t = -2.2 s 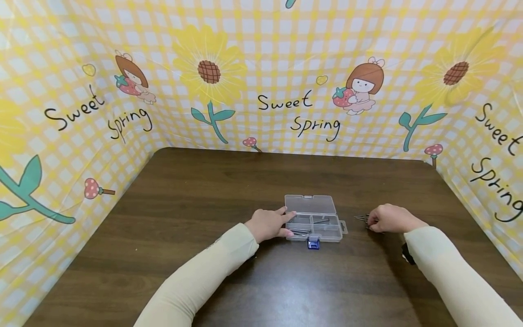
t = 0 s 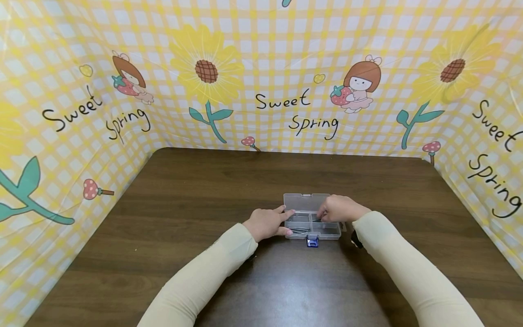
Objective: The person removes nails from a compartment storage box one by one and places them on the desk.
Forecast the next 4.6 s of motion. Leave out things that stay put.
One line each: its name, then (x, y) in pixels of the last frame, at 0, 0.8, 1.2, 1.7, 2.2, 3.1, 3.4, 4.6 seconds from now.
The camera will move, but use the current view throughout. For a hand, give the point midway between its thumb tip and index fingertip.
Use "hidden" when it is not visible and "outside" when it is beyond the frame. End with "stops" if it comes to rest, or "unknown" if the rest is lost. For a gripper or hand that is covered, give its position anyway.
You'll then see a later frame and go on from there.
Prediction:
thin metal nail: hidden hidden hidden hidden (325, 216) (337, 216) (342, 219) (361, 226)
right hand: (311, 218) (312, 220) (314, 217) (315, 218) (316, 215) (329, 215) (333, 216) (352, 226)

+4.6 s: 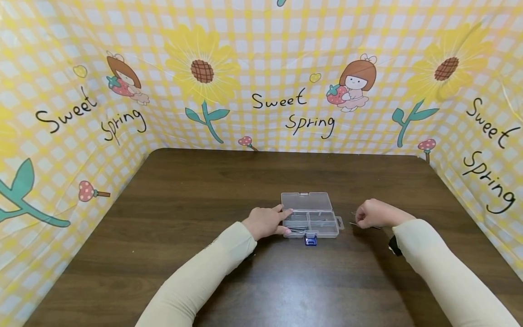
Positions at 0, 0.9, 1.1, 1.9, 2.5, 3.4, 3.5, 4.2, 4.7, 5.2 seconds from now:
thin metal nail: (358, 224) (370, 227) (371, 227) (373, 231) (372, 232) (374, 230) (374, 230) (374, 230) (374, 230) hidden
right hand: (349, 224) (363, 230) (365, 230) (365, 232) (366, 234) (358, 228) (356, 226) (335, 216) (328, 215) (317, 214)

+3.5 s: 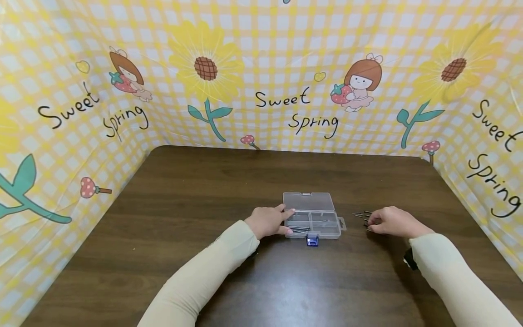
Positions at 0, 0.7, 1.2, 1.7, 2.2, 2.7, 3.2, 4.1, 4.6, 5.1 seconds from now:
right hand: (358, 227) (338, 217) (331, 215) (319, 215) (312, 219) (310, 219) (313, 217) (313, 218) (317, 213) (319, 216)

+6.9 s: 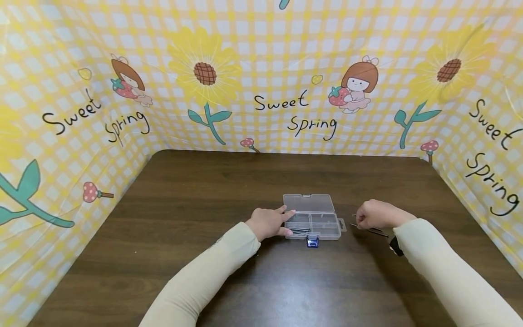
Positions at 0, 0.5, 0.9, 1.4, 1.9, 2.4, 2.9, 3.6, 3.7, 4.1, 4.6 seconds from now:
thin metal nail: (359, 226) (369, 230) (375, 235) stops
right hand: (352, 226) (361, 232) (366, 236) (369, 236) (368, 237) (367, 237) (366, 237) (365, 236) (364, 235) (358, 230) (341, 222)

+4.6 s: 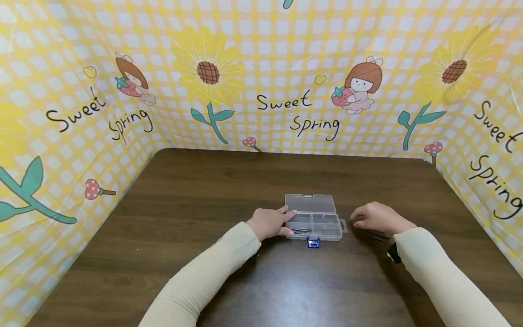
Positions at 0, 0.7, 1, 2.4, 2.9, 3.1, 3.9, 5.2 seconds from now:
thin metal nail: hidden hidden hidden hidden hidden hidden (325, 218) (366, 230)
right hand: (342, 223) (327, 216) (320, 216) (310, 221) (313, 220) (314, 220) (317, 216) (359, 229)

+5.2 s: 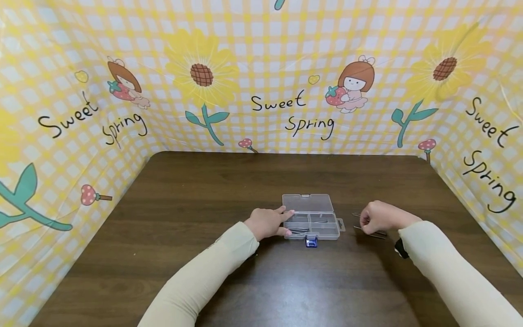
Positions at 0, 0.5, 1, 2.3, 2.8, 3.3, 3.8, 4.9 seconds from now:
thin metal nail: (363, 228) (374, 234) (376, 238) (374, 241) (374, 245) (374, 245) hidden hidden
right hand: (356, 228) (367, 232) (367, 237) (367, 240) (356, 232) (335, 220) (317, 215) (319, 219)

